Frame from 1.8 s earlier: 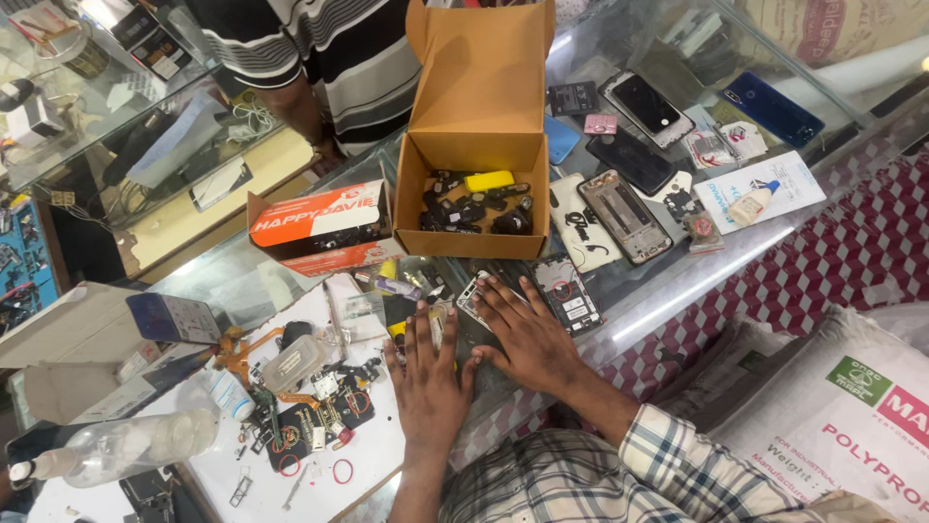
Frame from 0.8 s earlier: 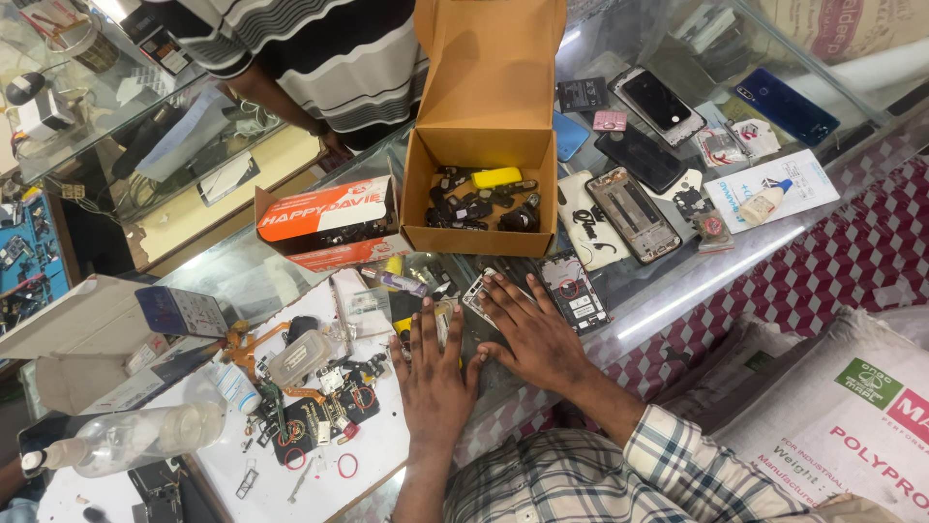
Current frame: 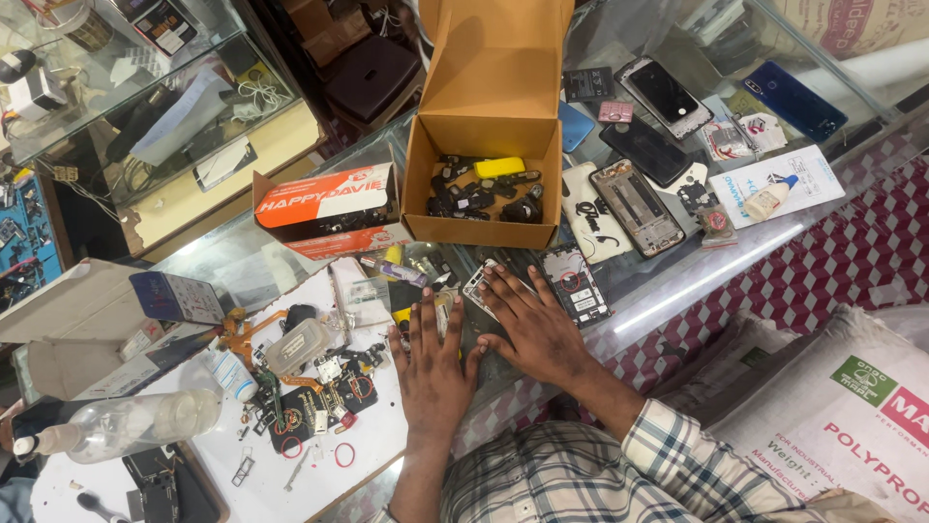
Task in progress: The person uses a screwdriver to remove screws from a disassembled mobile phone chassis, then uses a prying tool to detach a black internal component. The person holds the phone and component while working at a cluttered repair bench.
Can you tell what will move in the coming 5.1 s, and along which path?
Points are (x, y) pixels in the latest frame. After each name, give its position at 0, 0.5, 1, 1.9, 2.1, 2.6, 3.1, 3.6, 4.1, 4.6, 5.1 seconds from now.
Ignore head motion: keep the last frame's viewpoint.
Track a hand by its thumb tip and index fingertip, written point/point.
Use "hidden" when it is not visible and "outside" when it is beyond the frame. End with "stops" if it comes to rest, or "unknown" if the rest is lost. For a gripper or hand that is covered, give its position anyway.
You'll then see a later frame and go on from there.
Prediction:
white phone chassis: (486, 291) (486, 291) (486, 291) (497, 282) (501, 278) (498, 281) (497, 289) (498, 293) (496, 288) stops
left hand: (482, 342)/(454, 297) (482, 341)/(453, 297) (482, 341)/(455, 298) (438, 331)/(422, 308) (432, 337)/(422, 313) (426, 343)/(413, 320) (425, 344)/(420, 332) (392, 348)/(385, 338) (374, 349)/(369, 342) stops
right hand: (480, 341)/(483, 286) (479, 340)/(482, 285) (480, 341)/(484, 286) (502, 321)/(487, 302) (501, 316)/(491, 303) (499, 315)/(488, 302) (499, 313)/(495, 304) (517, 282)/(517, 273) (516, 280)/(514, 270) (511, 276)/(509, 269) (510, 275)/(508, 268)

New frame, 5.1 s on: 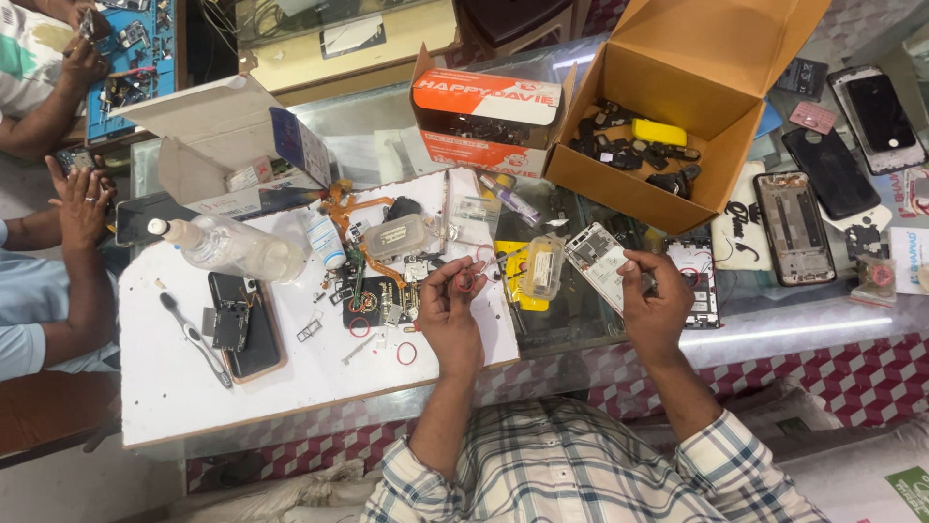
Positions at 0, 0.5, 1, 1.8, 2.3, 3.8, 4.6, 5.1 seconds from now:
white phone chassis: (602, 266) (601, 264) (598, 261) (590, 266) (595, 272) (620, 280) (645, 255) (645, 255)
red rubber band: (476, 270) (482, 267) (490, 253) stops
left hand: (459, 276)/(457, 266) (469, 277)/(456, 261) (443, 290)/(439, 259) (397, 325)/(388, 339) (456, 323)/(441, 308) (444, 313)/(435, 314) (552, 345)/(552, 326) (550, 342)/(549, 322)
right hand: (629, 262)/(629, 254) (625, 263)/(625, 255) (624, 263)/(622, 254) (613, 264)/(614, 258) (617, 277)/(617, 265) (629, 282)/(629, 271) (654, 263)/(699, 224) (722, 279)/(757, 247)

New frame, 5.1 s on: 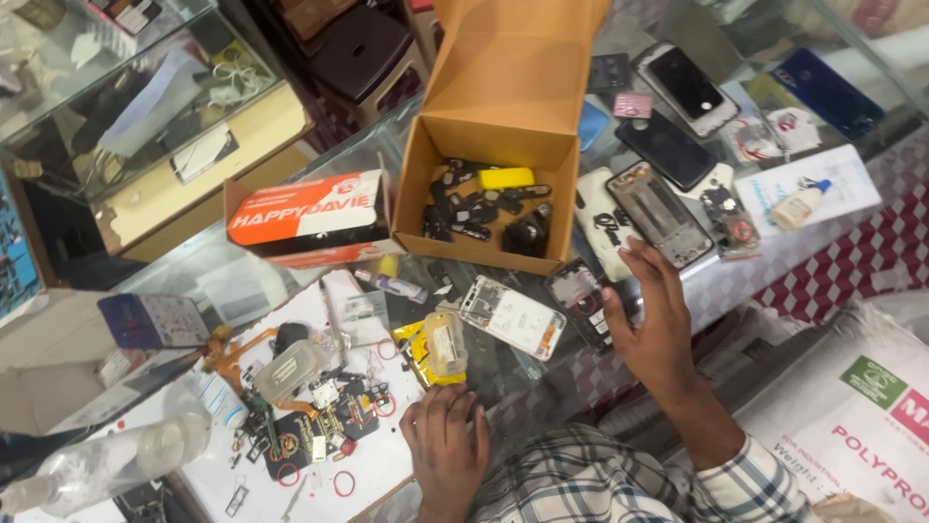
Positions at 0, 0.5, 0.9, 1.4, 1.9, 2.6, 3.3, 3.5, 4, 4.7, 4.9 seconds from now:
small plastic packet with red part: (737, 235) (737, 235) (737, 235) (737, 235) (737, 235) (737, 235) (737, 235) (737, 235) (721, 228) (704, 222) (698, 221)
left hand: (478, 410)/(468, 393) (484, 410)/(470, 385) (480, 404)/(467, 384) (568, 380)/(553, 339) (572, 375)/(555, 331) (572, 375)/(555, 338) (568, 368)/(549, 336) (561, 368)/(542, 339) (542, 365)/(537, 353) (524, 365)/(514, 358) (524, 365)/(515, 358)
right hand: (608, 292)/(625, 252) (588, 306)/(605, 264) (592, 305)/(587, 286) (607, 323)/(611, 277) (676, 292)/(689, 246) (680, 297)/(683, 248) (792, 244)/(782, 212) (735, 249)/(741, 222) (718, 247)/(721, 218) (702, 239)/(704, 214) (699, 240)/(699, 214)

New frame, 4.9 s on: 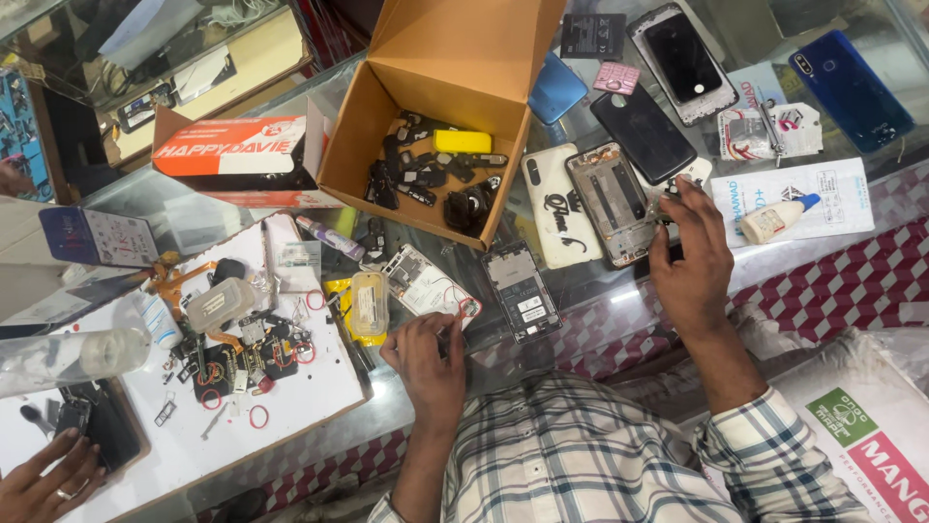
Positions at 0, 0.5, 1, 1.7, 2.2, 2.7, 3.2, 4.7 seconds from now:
white and blue screen protector package: (791, 202) (791, 202) (791, 202) (791, 202) (791, 202) (787, 196) (763, 194) (749, 186)
small glue bottle with blue cap: (774, 219) (774, 219) (774, 219) (774, 219) (774, 219) (775, 214) (748, 205) (732, 206)
left hand: (459, 326)/(448, 318) (451, 322)/(438, 317) (462, 323)/(450, 311) (470, 326)/(456, 312) stops
right hand: (661, 228)/(663, 200) (664, 226)/(670, 197) (679, 224)/(682, 199) (673, 224)/(678, 199) (677, 223)/(683, 197) (799, 200)/(875, 178) (745, 193)/(821, 167) (740, 191)/(783, 165)

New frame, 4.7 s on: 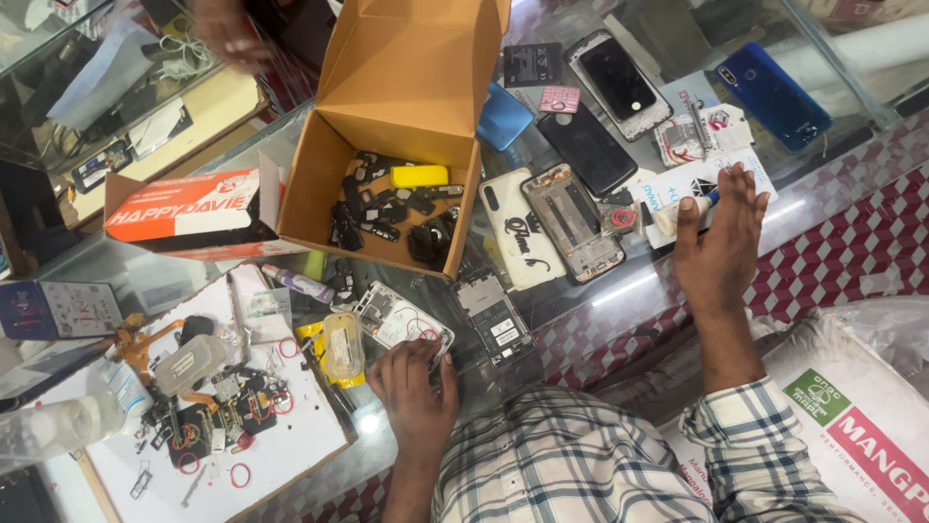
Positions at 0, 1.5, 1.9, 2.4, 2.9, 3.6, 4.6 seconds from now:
left hand: (444, 357)/(433, 346) (443, 362)/(430, 352) (313, 400)/(289, 393) (296, 400)/(278, 393) (290, 402)/(283, 397) (288, 406)/(280, 396) (238, 444)/(228, 438)
right hand: (686, 199)/(722, 171) (517, 306)/(517, 262) (517, 307)/(515, 262) (515, 303)/(514, 257) (513, 305)/(511, 261) (455, 352)/(441, 314) (353, 396)/(349, 389)

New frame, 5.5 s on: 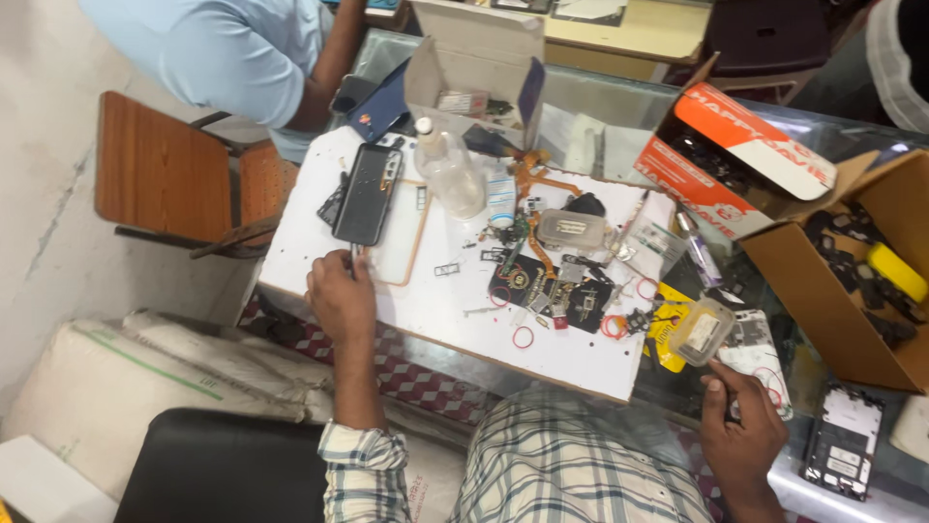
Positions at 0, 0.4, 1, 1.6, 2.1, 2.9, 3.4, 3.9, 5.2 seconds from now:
toothbrush with black bristles: (356, 259) (345, 248) (340, 269) (342, 283) (331, 281) (327, 284) (384, 298) (701, 376) (737, 412)
black phone with exposed camera area: (367, 193) (367, 193) (367, 193) (367, 193) (379, 178) (372, 173) stops
left hand: (361, 260)/(345, 255) (347, 254)/(343, 250) (328, 280)/(339, 281) (335, 305)/(336, 297) (309, 299)/(325, 297) (307, 299)/(329, 297) (339, 327)/(355, 320) (626, 419)/(616, 390) (347, 236)/(337, 231)
right hand: (713, 379)/(713, 361) (712, 381)/(716, 365) (718, 373)/(718, 358) (719, 368)/(718, 352) (720, 367)/(719, 352) (724, 367)/(721, 352) (717, 371)/(712, 355) (693, 376)/(679, 358) (729, 399)/(724, 389)

